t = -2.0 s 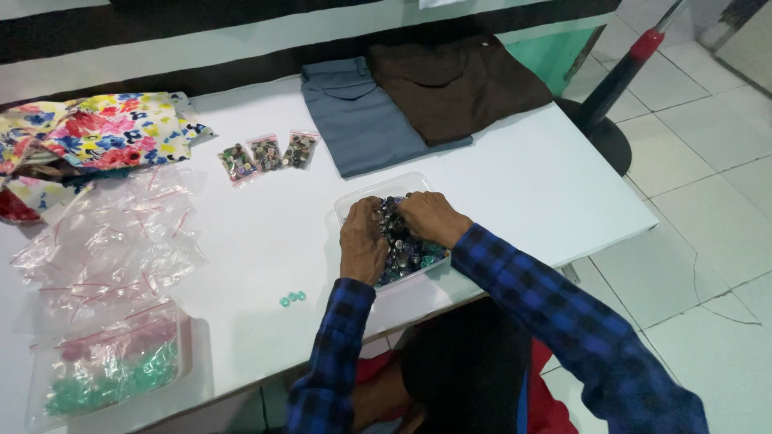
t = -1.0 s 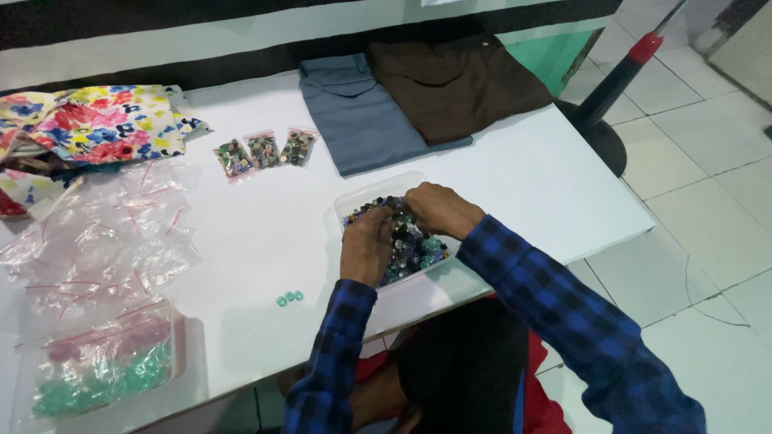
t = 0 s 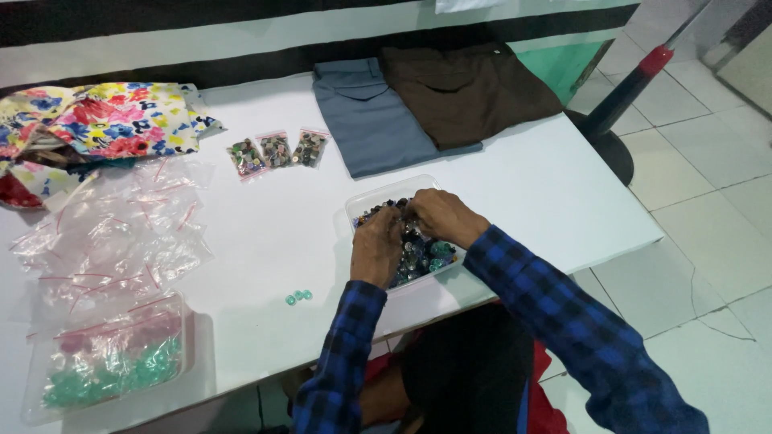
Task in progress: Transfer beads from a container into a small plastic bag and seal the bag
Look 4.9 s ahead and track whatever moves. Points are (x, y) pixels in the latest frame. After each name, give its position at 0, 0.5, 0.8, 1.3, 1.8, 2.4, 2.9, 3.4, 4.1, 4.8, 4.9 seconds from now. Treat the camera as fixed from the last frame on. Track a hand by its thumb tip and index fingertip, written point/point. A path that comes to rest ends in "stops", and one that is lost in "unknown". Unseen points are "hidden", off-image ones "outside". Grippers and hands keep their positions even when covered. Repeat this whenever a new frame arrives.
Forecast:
left hand: (398, 225)/(401, 215) (399, 225)/(400, 216) (398, 224)/(402, 214) (397, 233)/(401, 219) (399, 232)/(405, 224) (404, 228)/(409, 214) (409, 225)/(415, 216) (407, 220)/(410, 213) (287, 323)/(283, 318) (281, 333)/(270, 319) (282, 324)/(272, 312)
right hand: (417, 216)/(417, 218) (421, 216)/(422, 215) (419, 214)/(423, 214) (423, 214)/(413, 217) (429, 229)/(436, 237) (415, 225)/(405, 223) (415, 217)/(405, 215) (408, 223)/(402, 213) (290, 322)/(289, 316) (295, 328)/(297, 298) (298, 323)/(297, 297)

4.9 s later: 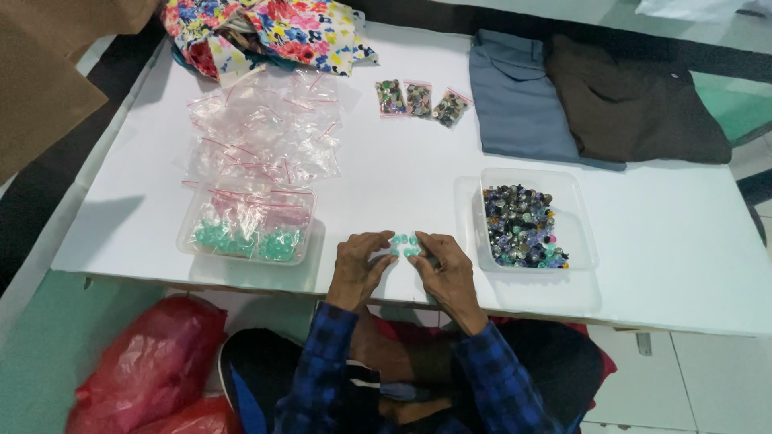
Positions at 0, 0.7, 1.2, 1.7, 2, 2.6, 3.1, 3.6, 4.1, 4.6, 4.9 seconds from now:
bunch of mint green beads: (405, 244) (409, 238) (411, 237) (427, 242) stops
left hand: (399, 249)/(392, 236) (405, 244)/(402, 231) (406, 243)/(402, 232) (415, 250)/(404, 222) (508, 254)/(512, 246) (535, 243)/(547, 229) (556, 236)/(560, 222) (553, 230)/(558, 226) (548, 235)/(559, 228) (552, 238)/(567, 220) (550, 237)/(559, 228)
right hand: (410, 255)/(417, 232) (412, 246)/(414, 227) (411, 246)/(415, 226) (427, 260)/(434, 234) (569, 230)/(557, 218) (565, 231)/(560, 229) (583, 221)/(569, 213) (591, 246)/(582, 245) (590, 236)/(581, 235) (576, 224)/(571, 223) (594, 217)/(582, 218)

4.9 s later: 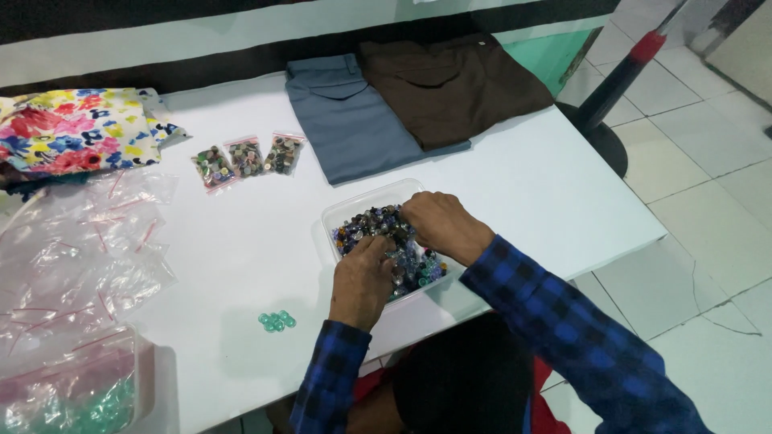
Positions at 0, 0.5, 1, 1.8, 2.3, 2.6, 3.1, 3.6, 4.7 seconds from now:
bunch of mint green beads: (276, 321) (276, 321) (276, 321) (276, 321) (276, 321) (276, 321) (278, 343) (254, 366) (254, 366)
left hand: (389, 259)/(394, 247) (388, 259)/(391, 246) (388, 259)/(387, 248) (392, 253)/(389, 238) (366, 267)/(359, 259) (274, 346)/(262, 346) (286, 358)/(269, 333) (273, 368)/(254, 340) (242, 349)/(224, 333)
right hand: (423, 222)/(416, 225) (419, 210)/(415, 210) (406, 222)/(407, 217) (396, 240)/(391, 237) (367, 258)/(364, 246) (304, 349)/(300, 339) (293, 356)/(294, 324) (283, 362)/(284, 318) (188, 294)/(185, 291)

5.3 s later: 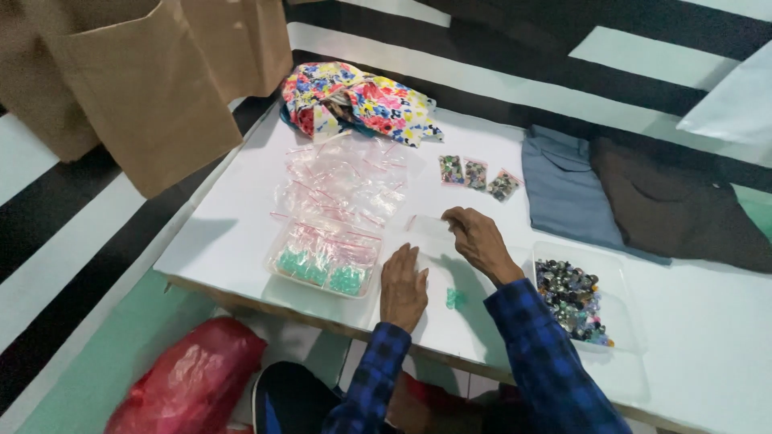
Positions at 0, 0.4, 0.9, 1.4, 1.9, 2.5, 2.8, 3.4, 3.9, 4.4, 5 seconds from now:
small clear zip bag: (432, 228) (476, 264) (463, 257) (465, 274) (461, 278) (452, 278) (445, 280) (459, 294) (438, 273) (436, 276) (443, 273)
left hand: (423, 270)/(416, 250) (455, 275)/(453, 269) (456, 281)/(453, 284) (465, 292)/(465, 292) (470, 296)/(466, 298) (442, 294)/(441, 302) (433, 293)/(430, 300) (445, 302)/(459, 285) (427, 281)/(428, 278) (423, 283)/(429, 271) (437, 285)/(443, 273)
right hand: (457, 223)/(445, 216) (497, 250)/(487, 247) (466, 279)/(464, 269) (469, 283)/(473, 267) (469, 286)/(470, 249) (466, 291)/(467, 284) (469, 300)/(456, 294) (477, 302)/(465, 294) (469, 286)/(462, 261) (467, 290)/(458, 281) (462, 270)/(452, 263)

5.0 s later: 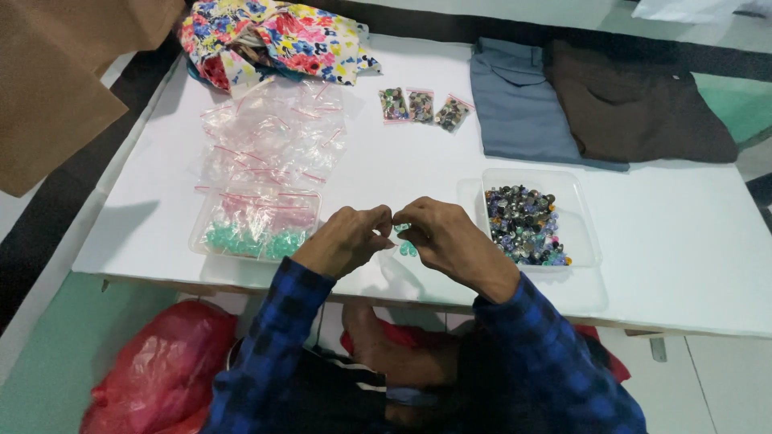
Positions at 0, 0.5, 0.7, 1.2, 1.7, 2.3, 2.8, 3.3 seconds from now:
left hand: (384, 248)/(388, 235) (376, 239)/(374, 230) (374, 236)/(372, 227) (378, 237)/(375, 229) (375, 236)/(373, 227) (380, 241)/(380, 229) (369, 238)/(369, 227) (368, 237)/(368, 229)
right hand: (404, 230)/(392, 224) (414, 227)/(402, 214) (416, 252)/(411, 235) (415, 248)/(411, 238) (415, 244)/(411, 240) (398, 230)/(395, 221) (412, 229)/(401, 219) (414, 229)/(407, 223)

